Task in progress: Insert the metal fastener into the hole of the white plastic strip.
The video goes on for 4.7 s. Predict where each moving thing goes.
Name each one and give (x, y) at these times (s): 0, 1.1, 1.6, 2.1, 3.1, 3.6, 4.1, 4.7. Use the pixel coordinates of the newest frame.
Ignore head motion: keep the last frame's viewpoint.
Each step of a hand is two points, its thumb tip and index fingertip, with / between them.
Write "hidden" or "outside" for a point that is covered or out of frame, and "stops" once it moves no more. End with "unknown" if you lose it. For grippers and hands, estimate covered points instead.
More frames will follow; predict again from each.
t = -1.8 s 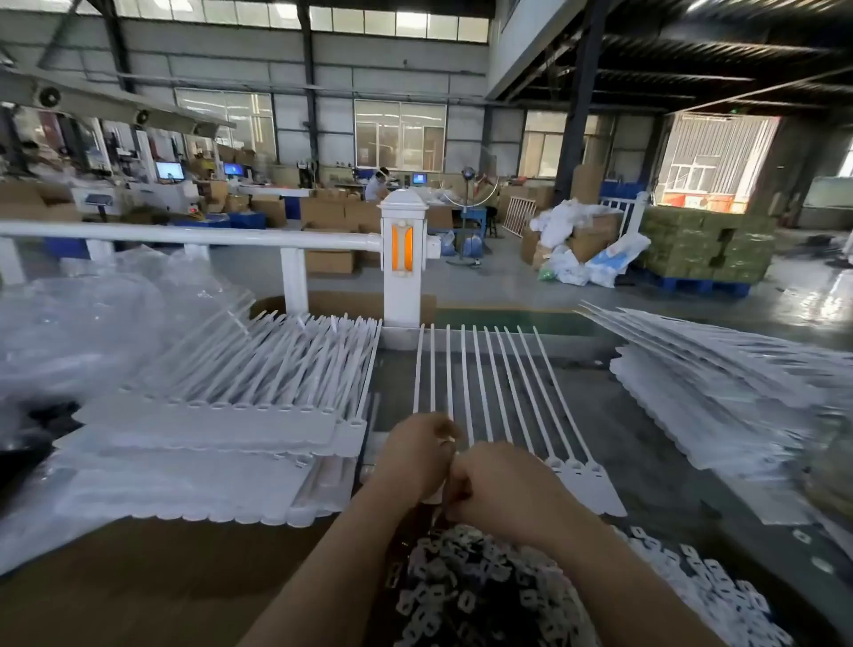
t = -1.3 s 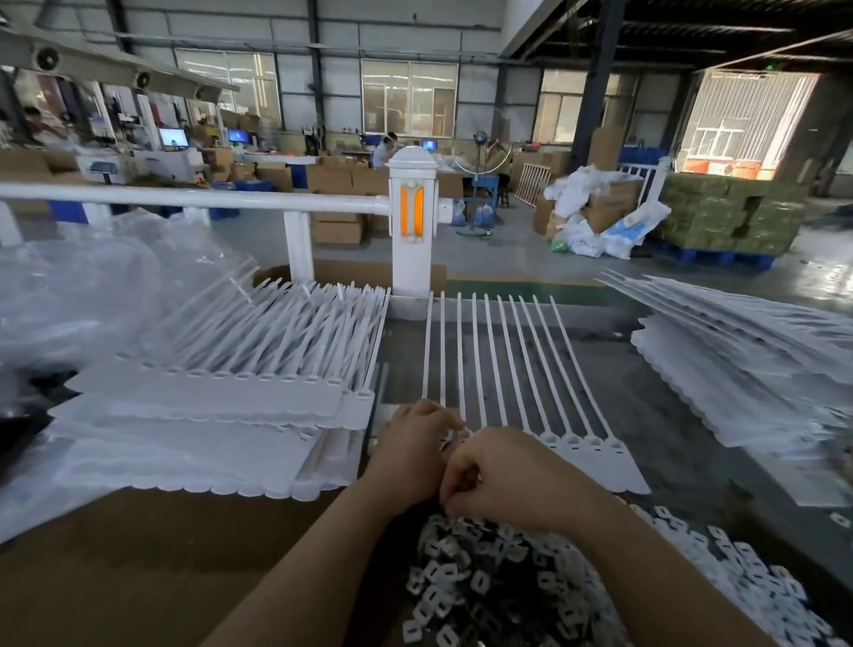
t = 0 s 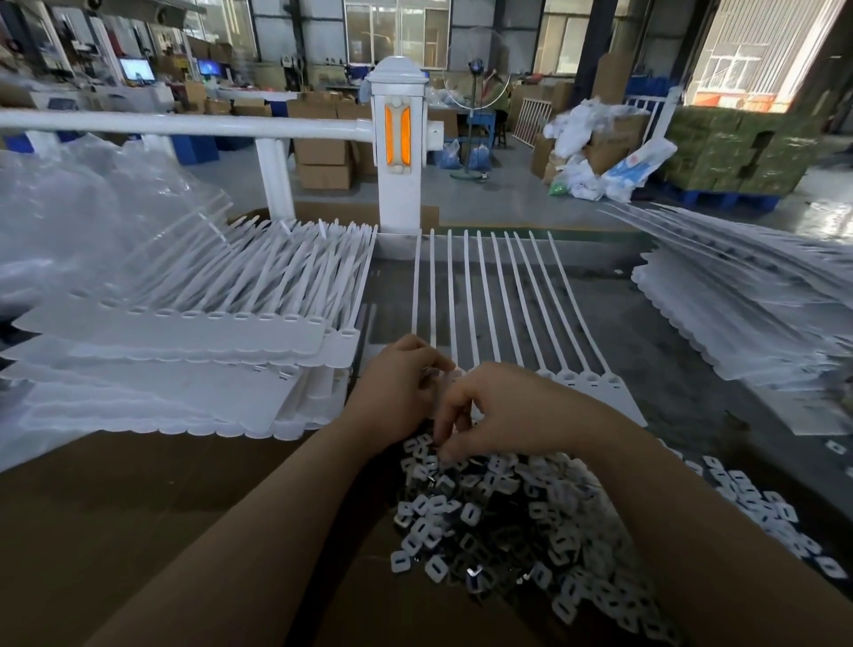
white plastic strip of joined ties: (497, 327) (499, 332) (499, 329) (495, 297) stops
left hand: (434, 372)/(451, 363) (434, 374)/(457, 367) (450, 399)/(445, 320) (434, 352)/(440, 341) (437, 338)/(439, 339) (437, 335)/(442, 328) (434, 329)/(440, 337) (439, 358)/(417, 330)
right hand: (433, 456)/(431, 441) (441, 444)/(430, 442) (432, 448)/(425, 449) (453, 333)/(449, 326) (445, 323)/(444, 342) (449, 323)/(444, 338) (453, 318)/(445, 324) (451, 324)/(444, 335)

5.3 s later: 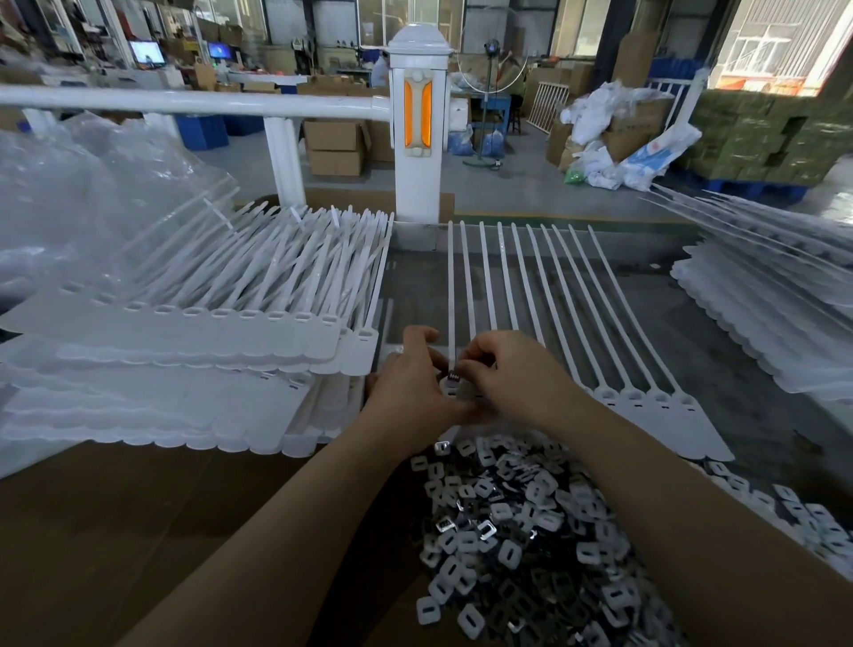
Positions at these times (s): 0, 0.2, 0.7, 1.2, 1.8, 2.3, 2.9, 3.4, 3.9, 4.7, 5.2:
white plastic strip of joined ties: (540, 326) (538, 325) (536, 326) (535, 322) (534, 303) (536, 304) (538, 308) (538, 308) (540, 323) (521, 324) (518, 324)
small metal fastener: hidden hidden hidden hidden hidden hidden (472, 358) (468, 352) (443, 358) (411, 353) (420, 357)
left hand: (495, 404)/(440, 327) (492, 407)/(438, 329) (491, 406)/(441, 332) (488, 406)/(444, 336) (576, 497)/(576, 470) (531, 423)/(535, 413) (464, 352)/(456, 338) (460, 346)/(467, 345) (442, 356)/(449, 347) (409, 342)/(411, 332) (425, 353)/(425, 345)
right hand: (452, 358)/(458, 366) (451, 364)/(455, 368) (457, 369)/(442, 370) (469, 364)/(442, 370) (499, 344)/(476, 356) (489, 347)/(471, 357) (477, 350)/(474, 354) (467, 353)/(470, 361) (467, 381)/(457, 366) (453, 387)/(427, 375) (452, 387)/(444, 358)

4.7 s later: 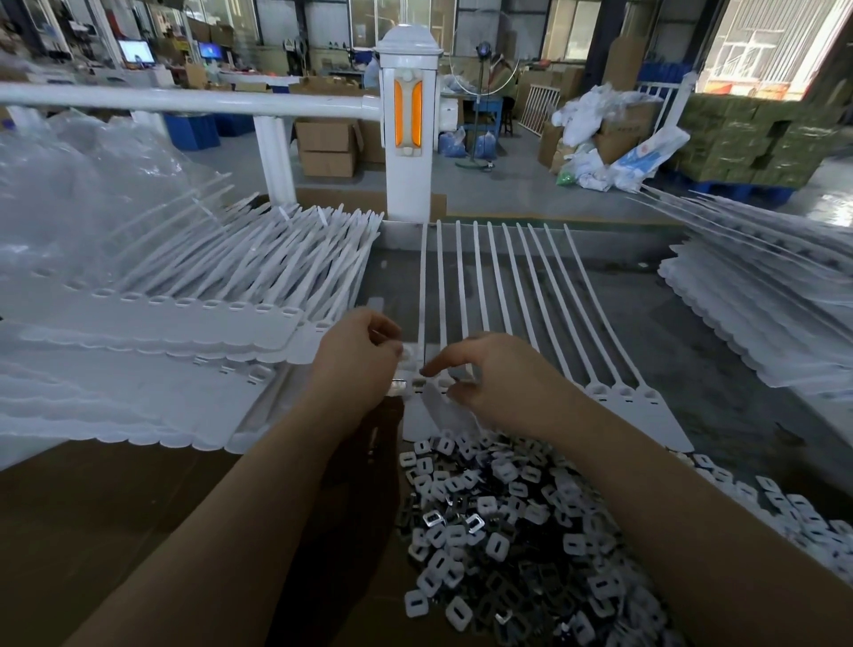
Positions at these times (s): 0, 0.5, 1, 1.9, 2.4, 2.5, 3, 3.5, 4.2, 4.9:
white plastic strip of joined ties: (509, 320) (506, 321) (507, 323) (501, 325) (498, 312) (498, 312) (493, 293) stops
small metal fastener: (401, 350) (411, 354) (418, 367) hidden hidden hidden hidden hidden hidden hidden
small metal fastener: hidden hidden hidden hidden hidden hidden hidden (446, 457) (442, 340) (448, 348)
left hand: (399, 339)/(401, 329) (415, 350)/(415, 342) (422, 365)/(421, 359) (408, 363)/(408, 360) (478, 457)/(487, 439) (470, 446)/(483, 436) (409, 359)/(435, 377) (397, 335)/(421, 341) (435, 339)/(450, 354) (436, 340)/(444, 353)
right hand: (443, 383)/(418, 372) (442, 383)/(435, 355) (442, 381)/(435, 356) (454, 399)/(423, 354) (453, 367)/(436, 367) (448, 373)/(438, 376) (449, 455)/(450, 442) (441, 457)/(443, 447) (444, 338)/(449, 337) (453, 334)/(449, 341)

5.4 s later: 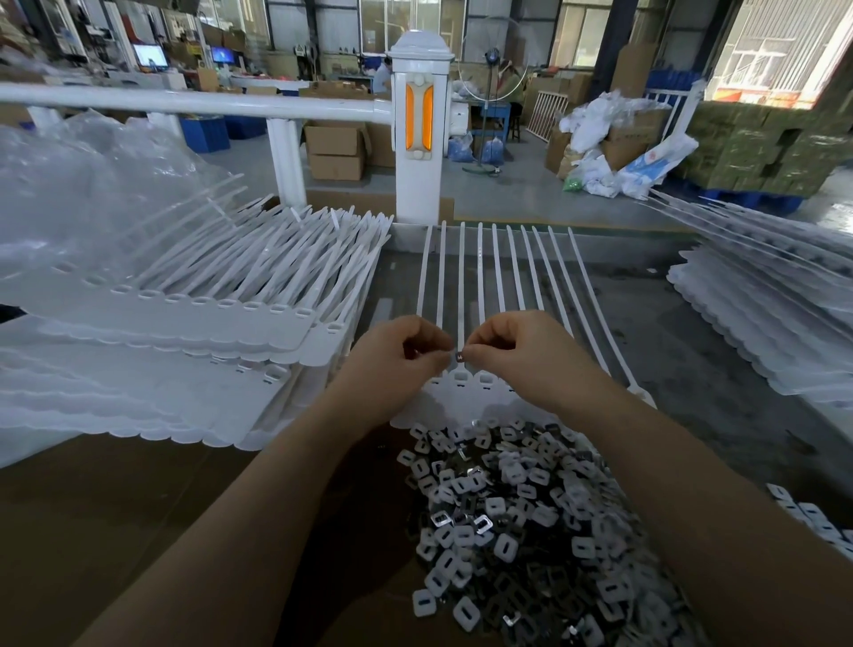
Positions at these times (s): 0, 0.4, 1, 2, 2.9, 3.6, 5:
small metal fastener: (458, 356) (459, 358) (437, 370) (438, 375) (439, 376) (434, 373) hidden
left hand: (451, 352)/(454, 342) (453, 346)/(457, 355) (436, 363)/(428, 369) (435, 374)/(427, 373) (427, 373)/(444, 367) (422, 372)/(437, 364) (450, 402)/(455, 383)
right hand: (459, 343)/(462, 354) (462, 353)/(460, 357) (472, 384)/(463, 368) (470, 391)/(460, 368) (475, 392)/(462, 368) (471, 391)/(461, 367) (472, 385)/(464, 376)

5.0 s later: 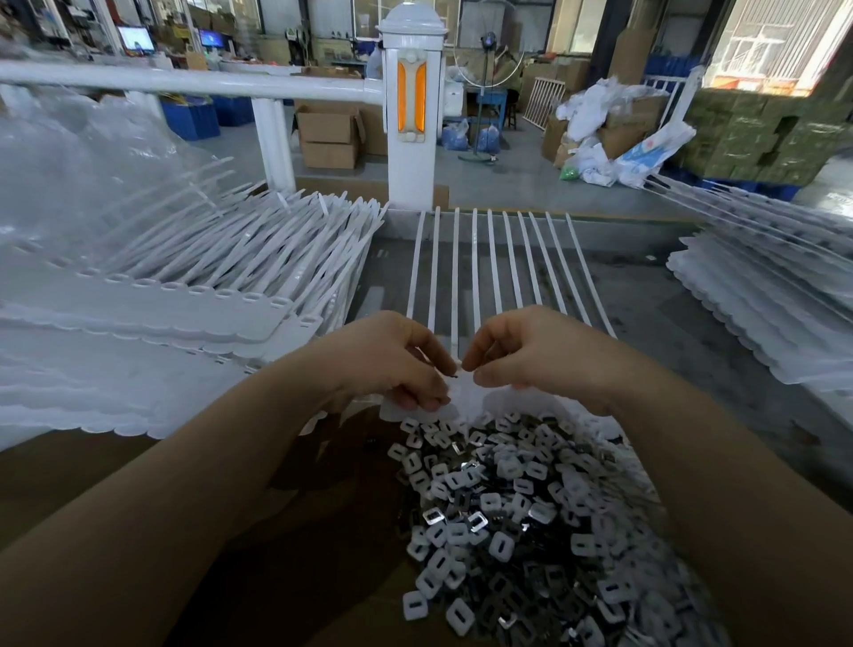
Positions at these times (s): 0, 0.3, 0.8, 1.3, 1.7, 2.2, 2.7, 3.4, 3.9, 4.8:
small metal fastener: hidden (448, 380) (452, 351) (449, 342) (428, 359) (430, 363) stops
left hand: (445, 395)/(450, 374) (446, 375)/(441, 357) (436, 347)/(446, 347) (447, 340)/(441, 341) (430, 348)/(426, 352) (434, 356)/(428, 353) (431, 359)/(430, 355) (430, 351)/(430, 363) (432, 348)/(433, 357) (439, 361)/(430, 355)
right hand: (467, 377)/(459, 367) (451, 391)/(455, 367) (459, 341)/(459, 347) (457, 344)/(458, 349) (458, 375)/(459, 377) stops

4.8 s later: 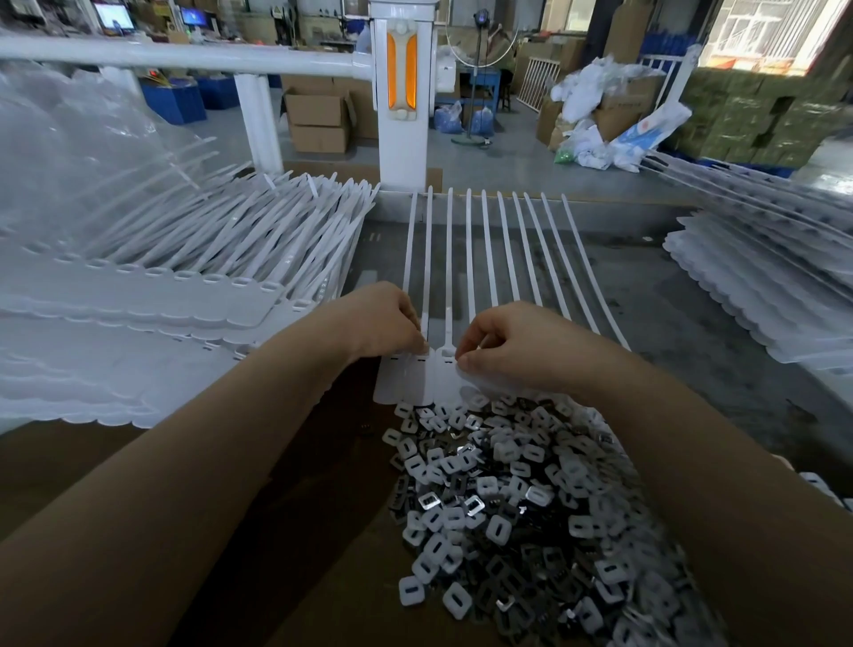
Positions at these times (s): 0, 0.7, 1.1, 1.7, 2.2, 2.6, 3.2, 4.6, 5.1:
white plastic strip of joined ties: (493, 296) (494, 296) (493, 295) (495, 295) (493, 293) (494, 294) (496, 295) (492, 275) (492, 275)
small metal fastener: hidden hidden hidden hidden hidden hidden hidden (436, 356) (448, 335)
left hand: (433, 344)/(424, 338) (452, 440)/(468, 426) (451, 462)/(471, 445) (464, 429)/(462, 429) (429, 463)/(441, 446) (464, 447)/(483, 431) (469, 472)/(482, 452) (432, 360)/(430, 368) (444, 337)/(442, 344)
right hand: (453, 359)/(454, 359) (457, 357)/(454, 356) (456, 355)/(454, 357) (457, 351)/(454, 357) (458, 355)/(454, 356) (458, 354)/(455, 359) (457, 347)/(459, 359) (441, 364)/(439, 351) (452, 339)/(451, 338)

